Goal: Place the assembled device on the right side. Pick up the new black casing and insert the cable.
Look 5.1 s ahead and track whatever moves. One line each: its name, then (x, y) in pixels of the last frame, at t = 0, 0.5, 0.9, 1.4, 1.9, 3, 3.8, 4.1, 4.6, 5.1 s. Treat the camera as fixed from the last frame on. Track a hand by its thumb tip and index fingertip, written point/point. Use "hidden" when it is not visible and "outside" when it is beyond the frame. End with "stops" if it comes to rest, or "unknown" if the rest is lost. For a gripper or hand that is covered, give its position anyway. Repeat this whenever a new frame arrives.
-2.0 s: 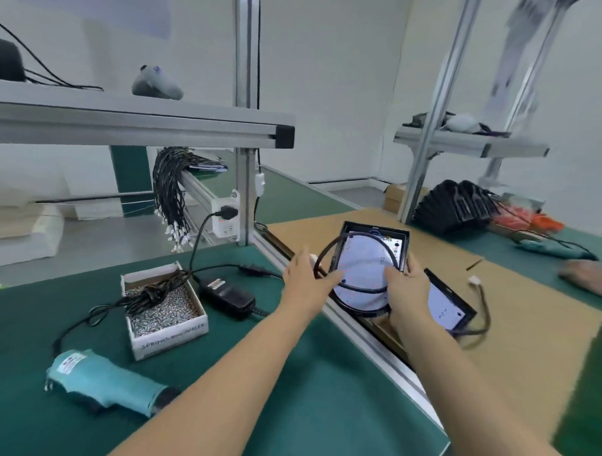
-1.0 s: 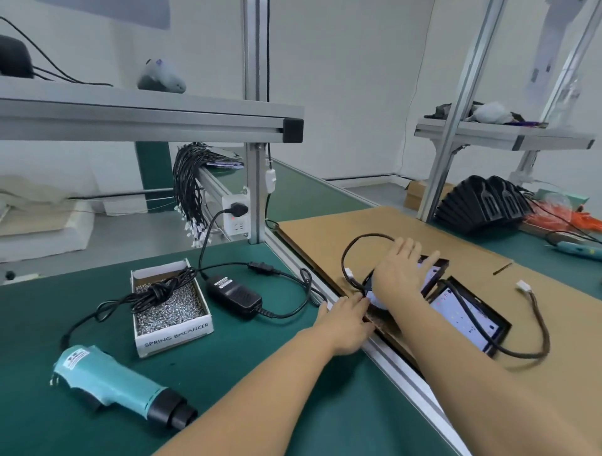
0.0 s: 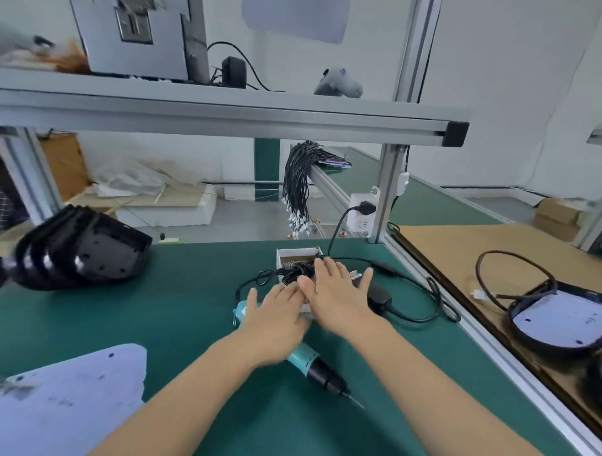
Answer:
black plastic casing: (111, 250) (111, 250) (112, 246) (126, 247) (180, 318) (45, 428) stops
white LED panel: (73, 400) (73, 400) (73, 400) (73, 400) (73, 400) outside (222, 391) (210, 389) (297, 356) (297, 356)
black cable with white connector: hidden hidden hidden hidden outside outside (51, 278) (28, 230) (74, 244) (224, 303)
left hand: (308, 310)/(309, 278) (138, 288)/(139, 260) (99, 289)/(111, 274) (128, 305)/(127, 295) (151, 341)/(153, 325) outside outside (9, 179)/(21, 191) (277, 322)/(243, 326) (151, 322)/(177, 261)
right hand: (303, 273)/(317, 256) (178, 320)/(189, 293) (170, 349)/(182, 317) (164, 304)/(188, 275) (222, 283)/(198, 273) (28, 357)/(79, 291) (232, 339)/(254, 339) (228, 338)/(244, 341) (236, 260)/(236, 287) (246, 181)/(230, 186)

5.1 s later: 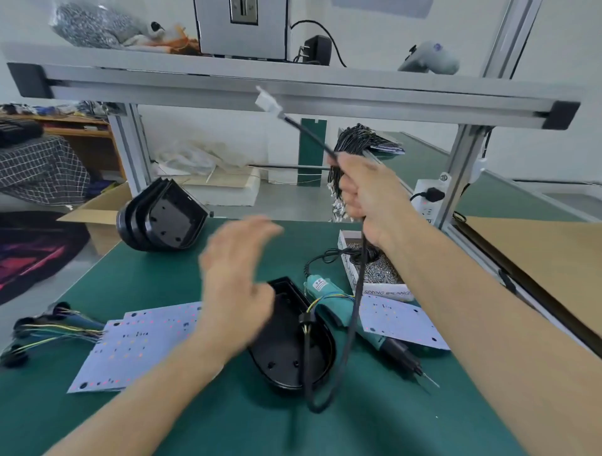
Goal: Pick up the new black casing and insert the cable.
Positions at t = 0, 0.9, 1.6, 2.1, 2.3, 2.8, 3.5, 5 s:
black plastic casing: (288, 337) (243, 255) (253, 256) (234, 255) (283, 266) (237, 237) (275, 257) (301, 265)
black cable with white connector: (362, 263) (354, 373) (354, 374) (352, 304) (309, 318) (239, 287) (292, 242) (251, 205)
left hand: (256, 281)/(277, 230) (215, 229)/(213, 223) (242, 230)/(236, 218) (209, 225)/(198, 209) (262, 229)/(263, 228) (206, 212)/(204, 212) (262, 240)/(261, 226) (294, 275)/(305, 227)
right hand: (339, 158)/(325, 163) (300, 209)/(300, 216) (266, 224)/(281, 241) (298, 244)/(298, 244) (264, 250)/(279, 230) (247, 339)/(236, 337) (308, 247)/(305, 247) (297, 240)/(297, 240)

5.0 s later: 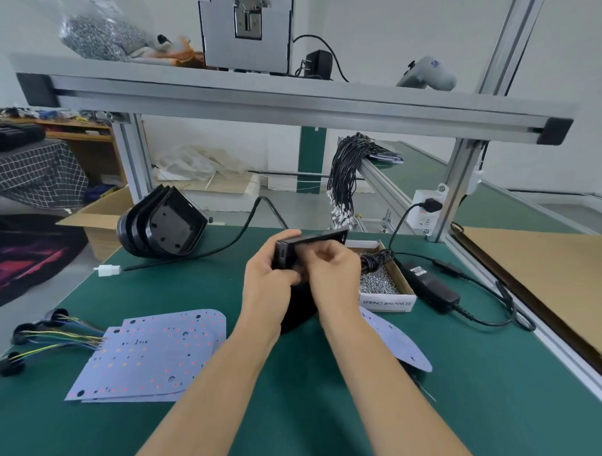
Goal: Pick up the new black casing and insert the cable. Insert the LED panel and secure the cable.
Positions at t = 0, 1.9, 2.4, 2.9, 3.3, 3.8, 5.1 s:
black plastic casing: (301, 277) hidden (259, 333) (305, 321) (295, 311) (299, 321) (308, 346)
white LED panel: (395, 340) hidden (302, 324) (305, 321) (300, 312) (307, 320) (308, 341)
black cable with white connector: (252, 214) (216, 261) (216, 261) (216, 261) (216, 261) (216, 261) (281, 250)
right hand: (297, 249)/(297, 250) (344, 242)/(344, 257) (321, 305)/(315, 303) (323, 303)/(342, 317) (322, 294)/(319, 296) (321, 280)/(317, 270) (307, 268)/(283, 303)

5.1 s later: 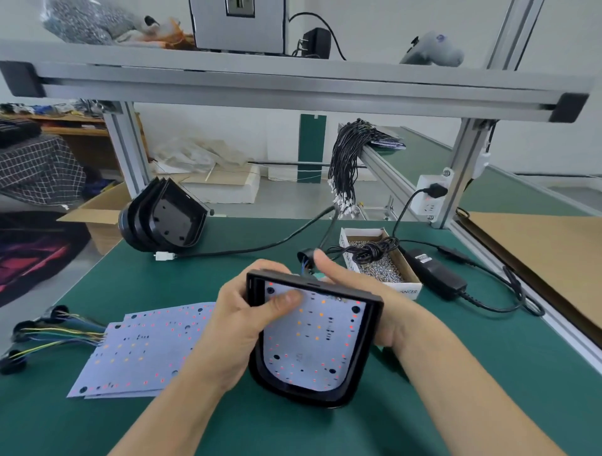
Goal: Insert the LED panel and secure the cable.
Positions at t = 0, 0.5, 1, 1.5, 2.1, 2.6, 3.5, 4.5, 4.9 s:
black plastic casing: (311, 338) (310, 338) (315, 338) (305, 348) (306, 328) (298, 328) (302, 318) (294, 322) (300, 324)
white LED panel: (310, 337) (310, 336) (315, 342) (305, 350) (304, 337) (297, 338) (303, 326) (293, 332) (297, 334)
black cable with white connector: (282, 241) (292, 239) (296, 234) (315, 239) (336, 230) (339, 236) (346, 236) (337, 242) (334, 247)
left hand: (304, 299)/(295, 284) (306, 302)/(308, 273) (315, 308)/(324, 282) (303, 306)/(307, 292) (301, 307)/(297, 286) (296, 297)/(288, 283) (292, 292)/(287, 278) (284, 297)/(283, 281) (293, 299)/(287, 290)
right hand: (309, 258)/(285, 295) (321, 235)/(321, 245) (297, 252)/(309, 253) (308, 233)/(309, 246) (309, 231)/(309, 246) (313, 242)/(320, 266) (319, 238)/(318, 259) (299, 253)/(280, 265) (315, 275)/(297, 274)

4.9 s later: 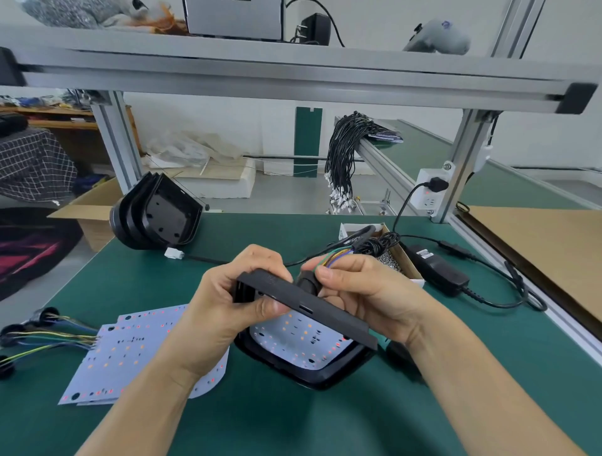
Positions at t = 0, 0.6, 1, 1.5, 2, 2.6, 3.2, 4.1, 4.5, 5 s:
black plastic casing: (305, 328) (303, 331) (301, 330) (284, 324) (297, 321) (291, 314) (281, 318) (287, 317) stops
white LED panel: (301, 338) (299, 341) (296, 340) (289, 336) (296, 331) (289, 316) (280, 326) (284, 325) (289, 316) (288, 312)
black cable with white connector: (337, 244) (335, 245) (334, 251) (339, 249) (354, 246) (334, 236) (329, 239) (331, 232) (299, 233) (299, 233)
left hand: (297, 302)/(290, 292) (294, 303)/(285, 294) (293, 303)/(283, 291) (275, 304)/(272, 284) (291, 290)/(283, 282) (290, 283)/(284, 265) (282, 286)/(275, 266) (280, 286)/(271, 262) (278, 271)/(272, 251) (279, 260)/(275, 247)
right hand: (318, 275)/(300, 274) (311, 282)/(294, 284) (300, 287)/(286, 280) (302, 277)/(284, 270) (300, 278)/(290, 270) (285, 332)/(286, 267) (294, 301)/(275, 257) (296, 300)/(286, 274) (327, 219)/(299, 240) (314, 229)/(290, 249)

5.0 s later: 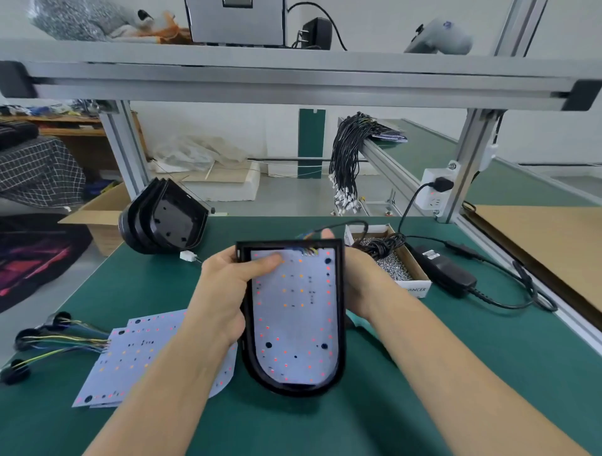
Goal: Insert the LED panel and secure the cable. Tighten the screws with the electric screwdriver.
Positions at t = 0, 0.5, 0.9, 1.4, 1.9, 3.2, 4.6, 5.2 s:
black plastic casing: (293, 317) (300, 328) (305, 333) (300, 334) (314, 343) stops
white LED panel: (294, 315) (300, 330) (303, 335) (298, 337) (311, 346) stops
teal electric screwdriver: (359, 322) (364, 318) (367, 315) (431, 233) (543, 189) (552, 189) (472, 164) (480, 161)
left hand: (284, 263)/(280, 250) (278, 298)/(264, 284) (282, 301)/(271, 277) (287, 306)/(266, 274) (372, 248)/(378, 248) (384, 244)/(385, 240) (334, 279)/(333, 267) (349, 287)/(338, 267)
right hand: (318, 231)/(295, 252) (323, 297)/(332, 306) (366, 334)/(370, 315) (399, 266)/(400, 246) (466, 200)/(493, 197) (466, 196)/(496, 200) (400, 156)/(432, 166) (407, 156)/(440, 165)

